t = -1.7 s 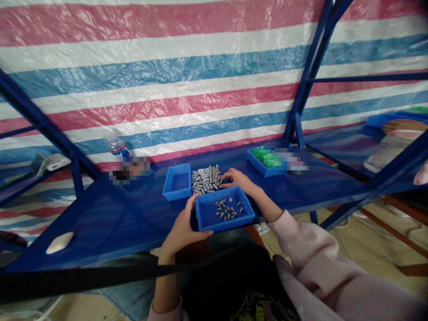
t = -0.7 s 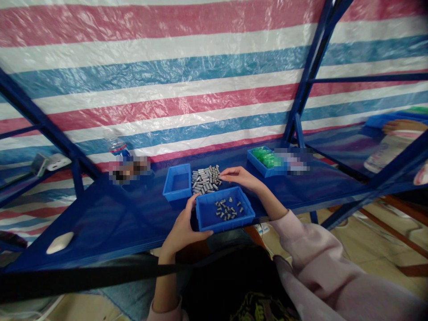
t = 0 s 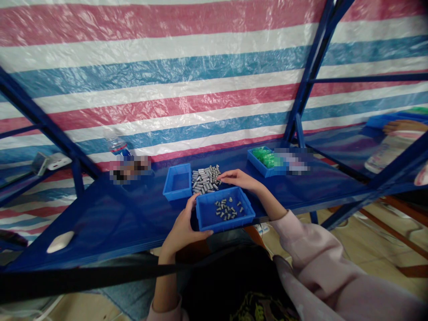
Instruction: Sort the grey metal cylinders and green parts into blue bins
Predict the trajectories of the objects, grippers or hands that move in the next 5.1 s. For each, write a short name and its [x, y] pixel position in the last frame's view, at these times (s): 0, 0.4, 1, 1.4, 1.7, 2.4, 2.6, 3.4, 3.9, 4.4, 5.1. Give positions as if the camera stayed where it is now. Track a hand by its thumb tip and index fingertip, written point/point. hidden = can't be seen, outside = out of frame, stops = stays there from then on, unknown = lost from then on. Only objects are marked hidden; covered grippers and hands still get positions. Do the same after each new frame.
large blue plastic bin: [225, 210] [224, 209] [224, 210] [224, 210] [225, 210] [225, 210] [225, 209] [225, 210] [220, 207] [222, 206] [218, 200]
right hand: [220, 181]/[216, 179] [220, 182]/[217, 183] [223, 184]/[218, 178] [225, 183]/[224, 182] [224, 179]/[225, 179] [223, 188]/[220, 187] [221, 181]/[219, 181] [225, 185]/[217, 184] [225, 185]/[218, 184] [224, 188]/[218, 184] [226, 183]/[224, 184]

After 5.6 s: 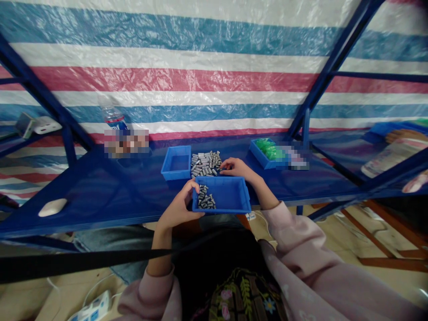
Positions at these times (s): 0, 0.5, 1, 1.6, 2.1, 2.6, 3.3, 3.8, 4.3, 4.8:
grey metal cylinder: hidden hidden hidden hidden [217, 168] [227, 196] [230, 195] hidden hidden hidden
grey metal cylinder: hidden hidden hidden hidden hidden [219, 169] [231, 190] hidden hidden hidden
right hand: [220, 173]/[221, 170] [222, 172]/[221, 171] [227, 169]/[226, 164] [221, 167]/[219, 164] [217, 171]/[214, 168] [219, 172]/[219, 171] [228, 174]/[223, 172] [219, 168]/[217, 161] [219, 170]/[221, 165] [221, 168]/[223, 167]

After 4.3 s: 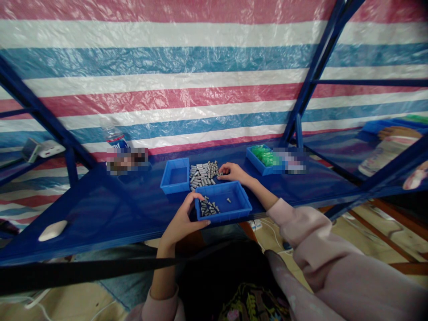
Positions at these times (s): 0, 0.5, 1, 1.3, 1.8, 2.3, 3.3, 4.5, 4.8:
grey metal cylinder: [220, 174] [221, 176] [228, 188] [239, 208] hidden hidden hidden hidden hidden
grey metal cylinder: hidden hidden hidden hidden [221, 174] [223, 174] [226, 206] stops
right hand: [218, 179]/[219, 175] [220, 178]/[221, 176] [230, 187]/[226, 184] [221, 178]/[217, 176] [222, 178]/[218, 176] [222, 177]/[222, 175] [225, 188]/[220, 187] [219, 179]/[220, 177] [222, 181]/[217, 178]

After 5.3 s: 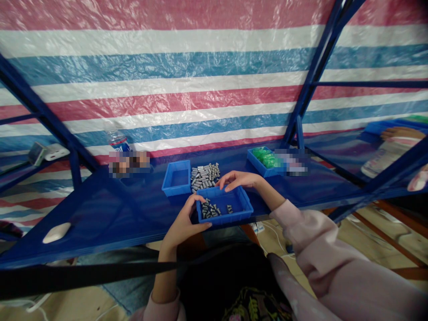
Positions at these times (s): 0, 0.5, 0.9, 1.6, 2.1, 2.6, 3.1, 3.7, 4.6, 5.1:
grey metal cylinder: hidden hidden [219, 178] [221, 190] [222, 197] [221, 197] [222, 198] [220, 198] [218, 197] [216, 196]
left hand: [211, 224]/[204, 203] [210, 224]/[204, 203] [211, 224]/[204, 204] [211, 223]/[204, 203] [211, 224]/[204, 203] [211, 224]/[204, 203] [211, 224]/[204, 203] [211, 224]/[204, 203] [208, 224]/[196, 208] [206, 224]/[194, 211]
right hand: [226, 193]/[221, 189] [220, 177]/[217, 174] [218, 182]/[218, 180] [223, 189]/[220, 188] [218, 177]/[216, 177] [219, 180]/[215, 176] [220, 175]/[217, 173] [221, 184]/[215, 181] [214, 166]/[211, 159] [211, 168]/[207, 166]

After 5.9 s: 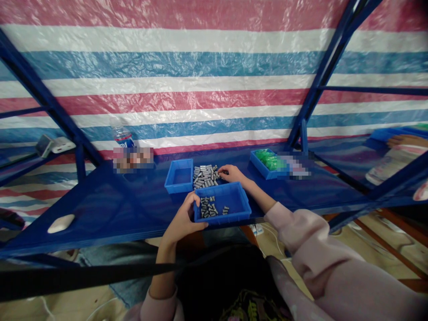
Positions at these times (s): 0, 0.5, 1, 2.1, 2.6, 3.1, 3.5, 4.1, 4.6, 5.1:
large blue plastic bin: [222, 202] [223, 206] [224, 206] [224, 206] [224, 206] [224, 206] [224, 206] [224, 207] [228, 214] [228, 214]
left hand: [209, 224]/[198, 207] [209, 224]/[201, 208] [209, 225]/[202, 207] [209, 224]/[202, 207] [209, 224]/[202, 207] [210, 224]/[203, 207] [210, 224]/[202, 207] [210, 224]/[203, 207] [211, 234]/[204, 214] [210, 234]/[204, 214]
right hand: [221, 174]/[216, 175] [229, 179]/[220, 172] [228, 176]/[224, 172] [226, 177]/[222, 172] [228, 177]/[226, 175] [232, 188]/[228, 185] [222, 184]/[218, 183] [222, 187]/[219, 183] [223, 193]/[220, 183] [224, 179]/[224, 176]

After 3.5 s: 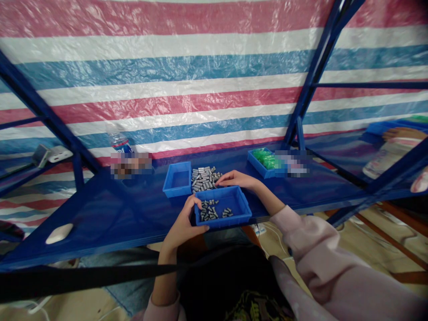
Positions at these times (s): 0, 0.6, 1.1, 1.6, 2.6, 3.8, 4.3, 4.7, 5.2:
left hand: [209, 227]/[201, 210] [209, 226]/[201, 209] [210, 237]/[203, 216] [210, 237]/[203, 216] [210, 223]/[203, 207] stops
right hand: [220, 185]/[216, 185] [220, 189]/[218, 184] [222, 194]/[219, 184] [223, 180]/[222, 177] [222, 176]/[223, 178] [224, 180]/[221, 174] [222, 182]/[221, 181] [223, 179]/[219, 173] [224, 175]/[220, 165]

